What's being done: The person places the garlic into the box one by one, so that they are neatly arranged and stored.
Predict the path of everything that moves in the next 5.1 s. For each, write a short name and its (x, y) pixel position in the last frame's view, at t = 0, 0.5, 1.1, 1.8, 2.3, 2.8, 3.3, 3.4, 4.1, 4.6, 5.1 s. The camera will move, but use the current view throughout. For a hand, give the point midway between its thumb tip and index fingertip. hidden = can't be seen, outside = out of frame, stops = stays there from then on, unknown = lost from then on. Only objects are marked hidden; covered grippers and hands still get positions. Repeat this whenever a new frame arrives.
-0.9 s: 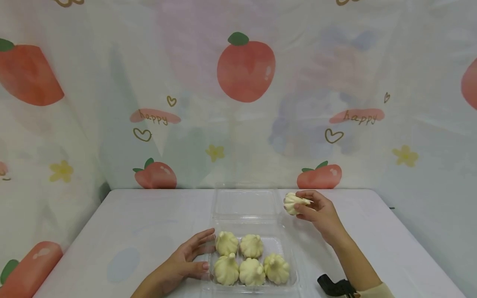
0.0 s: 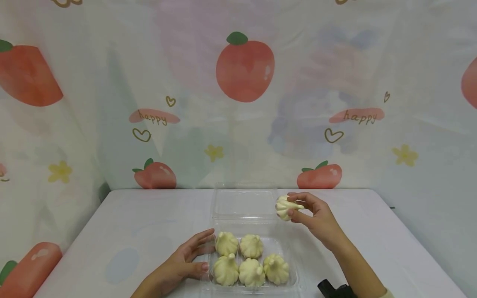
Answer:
white garlic bulb: (285, 208) (279, 214) (274, 222) (272, 234) (272, 242) stops
right hand: (296, 207) (289, 213) (283, 221) (278, 234) (275, 240) (275, 241) (277, 239) (277, 239) (286, 215) (293, 205) (291, 210)

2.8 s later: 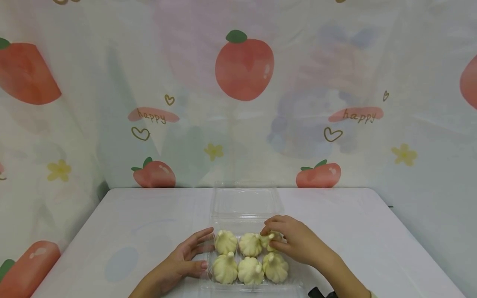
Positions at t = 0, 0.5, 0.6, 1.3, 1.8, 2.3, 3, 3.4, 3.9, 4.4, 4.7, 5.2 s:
clear plastic clamshell box: (249, 237) (249, 237) (249, 237) (249, 237) (249, 237) (249, 237) (250, 235) (250, 232) (250, 233) (250, 241) (250, 248) (250, 251)
right hand: (274, 240) (276, 238) (276, 237) (285, 213) (292, 204) (290, 209) (294, 203) (293, 204) (293, 208) (293, 214) (298, 221) (300, 226)

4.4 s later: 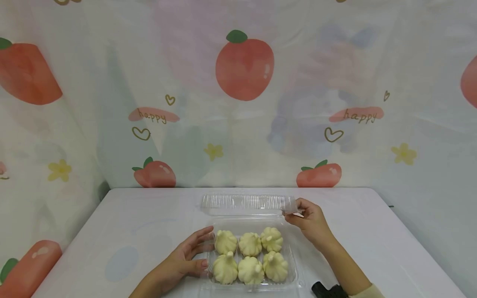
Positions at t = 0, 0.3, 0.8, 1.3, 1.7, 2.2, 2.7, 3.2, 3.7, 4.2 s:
clear plastic clamshell box: (250, 241) (250, 248) stops
left hand: (220, 241) (215, 232) (212, 227) (215, 233) (215, 233) (215, 235) (216, 234) (213, 259) (223, 288) (224, 287)
right hand: (294, 214) (299, 222) (300, 226) (299, 218) (304, 226) (306, 263) (304, 287) (305, 287) (306, 282) (307, 280)

